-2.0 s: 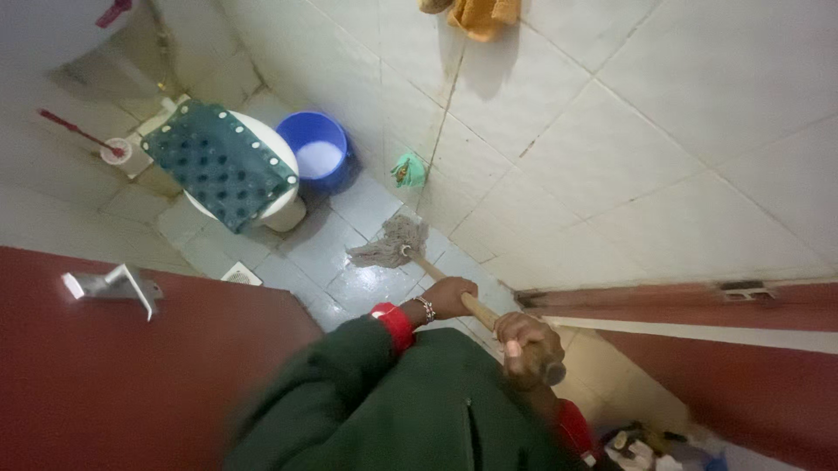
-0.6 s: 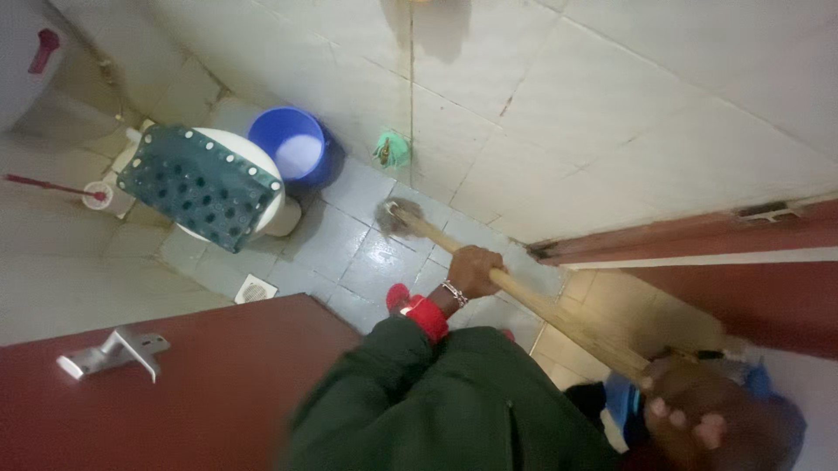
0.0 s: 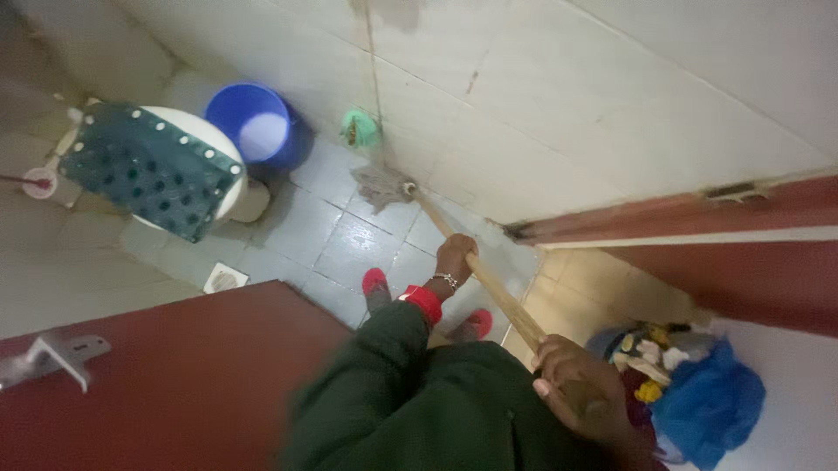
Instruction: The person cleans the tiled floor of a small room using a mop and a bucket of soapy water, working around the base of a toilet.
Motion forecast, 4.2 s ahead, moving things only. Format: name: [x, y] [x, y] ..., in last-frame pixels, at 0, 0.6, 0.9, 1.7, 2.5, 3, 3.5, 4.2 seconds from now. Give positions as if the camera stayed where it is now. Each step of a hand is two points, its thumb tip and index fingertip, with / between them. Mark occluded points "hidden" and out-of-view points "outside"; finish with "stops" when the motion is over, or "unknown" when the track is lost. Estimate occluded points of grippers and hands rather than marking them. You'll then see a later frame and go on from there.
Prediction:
string mop with wooden handle: [448, 233] [489, 257] [445, 247] [387, 252] [489, 283] [425, 263] [367, 239] [459, 251]
left hand: [474, 253]/[473, 252] [519, 299]/[519, 291] [489, 279]/[488, 272] [436, 261]/[434, 258] [494, 283]/[495, 278] [438, 257]/[437, 253] [405, 247]/[407, 244] [491, 280]/[495, 272]
right hand: [537, 381]/[556, 387] [584, 403]/[594, 411] [577, 361]/[578, 374] [512, 350]/[529, 363] [531, 381]/[551, 370] [479, 334]/[504, 335] [477, 341]/[490, 340] [576, 390]/[592, 396]

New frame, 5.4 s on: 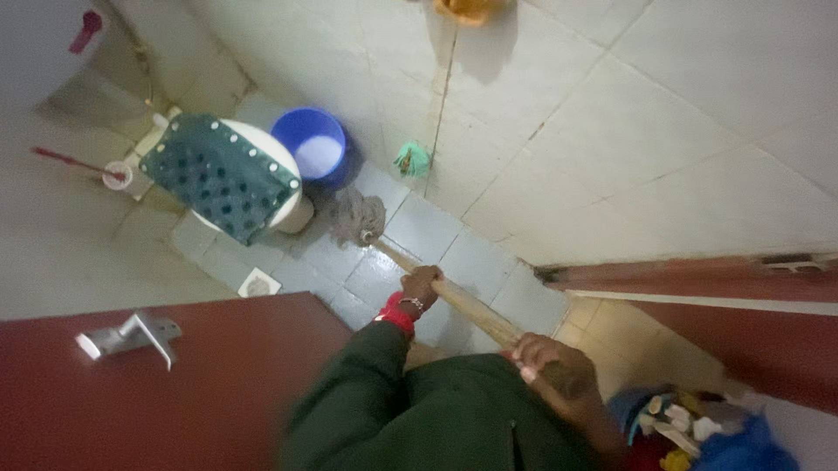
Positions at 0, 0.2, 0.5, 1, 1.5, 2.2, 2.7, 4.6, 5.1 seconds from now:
string mop with wooden handle: [407, 266] [444, 273] [500, 297] [513, 274] [478, 244] [602, 313] [555, 300] [621, 329] [445, 250]
left hand: [439, 282]/[442, 277] [477, 296]/[478, 293] [537, 335]/[537, 331] [522, 320]/[527, 315] [475, 271]/[481, 269] [574, 354]/[579, 355] [536, 340]/[537, 338] [572, 365]/[572, 359] [456, 275]/[459, 271]
right hand: [524, 373]/[536, 378] [562, 405]/[566, 406] [645, 438]/[648, 439] [619, 426]/[616, 427] [564, 386]/[577, 387] outside outside outside [550, 373]/[556, 372]

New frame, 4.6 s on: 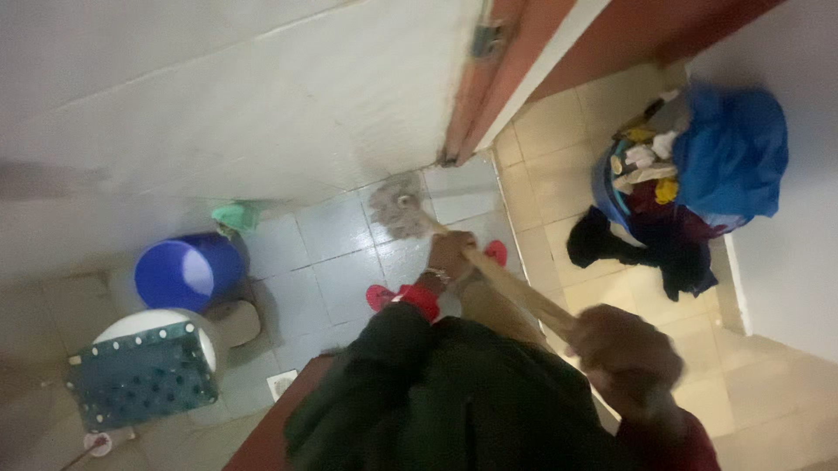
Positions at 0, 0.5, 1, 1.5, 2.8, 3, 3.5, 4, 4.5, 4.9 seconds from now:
string mop with wooden handle: [440, 230] [276, 306] [246, 363] [237, 415] [165, 452] [138, 455] [139, 420] [149, 419] [163, 413] [170, 414]
blue plastic bucket: [187, 272] [187, 272] [187, 272] [187, 272] [187, 272] [187, 272] [187, 272] [187, 272] [208, 264] [258, 256]
left hand: [477, 255]/[474, 249] [337, 282]/[337, 276] [314, 311]/[306, 309] [292, 341]/[279, 345] [148, 423]/[158, 427] [133, 422]/[136, 429] [135, 389]/[136, 396] [145, 391]/[145, 397] [157, 388]/[161, 392] [165, 389]/[167, 394]
right hand: [595, 369]/[588, 362] [384, 359]/[385, 356] [318, 377]/[320, 371] [269, 431]/[262, 422] [154, 375]/[159, 360] [166, 321]/[176, 308] [176, 289]/[172, 294] [184, 271]/[183, 272] [218, 260]/[220, 258] [267, 267]/[269, 266]

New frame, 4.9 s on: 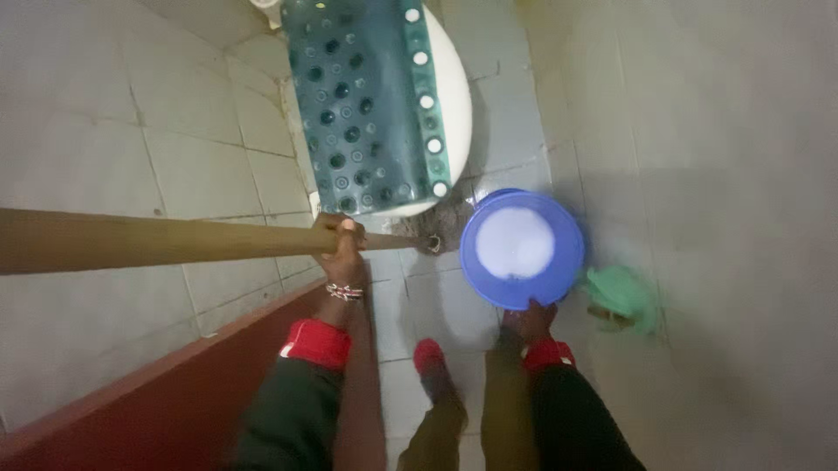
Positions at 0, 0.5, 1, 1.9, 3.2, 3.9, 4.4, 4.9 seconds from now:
string mop with wooden handle: [312, 241] [287, 272] [297, 291] [316, 271] outside outside outside outside
blue plastic bucket: [521, 249] [483, 300] [405, 308] [390, 292] stops
left hand: [351, 222]/[344, 226] [326, 254]/[319, 261] [337, 270]/[331, 276] [374, 276]/[365, 271] outside outside outside outside
right hand: [509, 287]/[512, 290] [473, 342]/[474, 341] [412, 343]/[413, 337] [455, 409]/[464, 373] unknown

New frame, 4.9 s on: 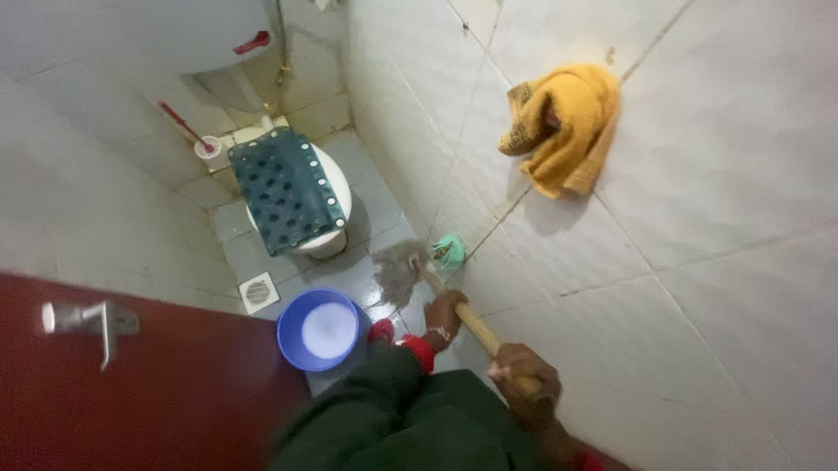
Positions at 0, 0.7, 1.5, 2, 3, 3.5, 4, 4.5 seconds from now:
string mop with wooden handle: [443, 289] [381, 194] [456, 295] [394, 201] [377, 159] [418, 264] [464, 342] [478, 341]
left hand: [461, 309]/[464, 300] [400, 236]/[392, 209] [467, 313]/[463, 306] [415, 224]/[419, 222] [406, 197]/[393, 174] [445, 293]/[435, 266] [481, 380]/[480, 351] [482, 369]/[495, 347]
right hand: [498, 368]/[505, 374] [390, 255]/[396, 242] [465, 316]/[476, 312] [424, 269]/[436, 266] [389, 252]/[391, 242] [419, 407]/[429, 410] [454, 435]/[476, 410] [487, 400]/[488, 399]

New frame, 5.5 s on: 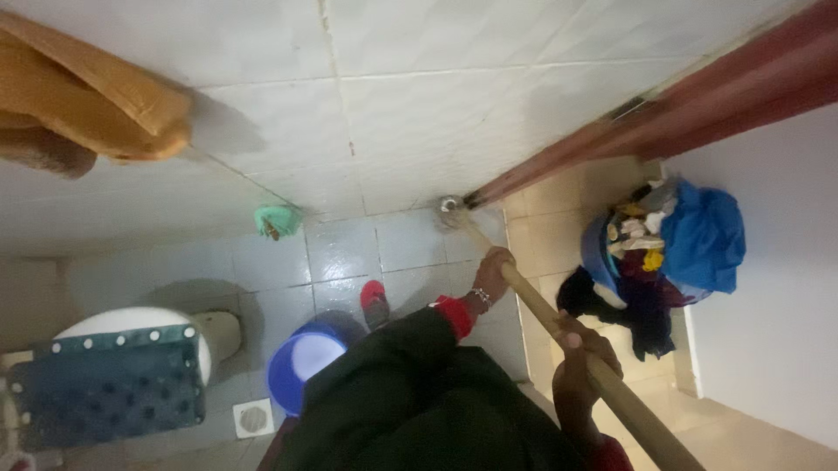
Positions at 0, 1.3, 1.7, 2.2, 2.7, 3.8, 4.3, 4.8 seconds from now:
string mop with wooden handle: [487, 247] [404, 257] [491, 260] [431, 255] [297, 266] [290, 298] [130, 305] [132, 300]
left hand: [512, 269]/[513, 265] [437, 266]/[434, 261] [515, 268]/[515, 264] [463, 265]/[461, 265] [340, 263]/[340, 258] [308, 272]/[298, 266] [159, 274]/[159, 268] [174, 267]/[164, 261]
right hand: [570, 335]/[572, 340] [499, 339]/[497, 337] [574, 346]/[574, 346] [499, 336]/[501, 335] [371, 309]/[372, 307] [336, 343]/[334, 335] [163, 346]/[147, 338] [148, 344]/[136, 337]

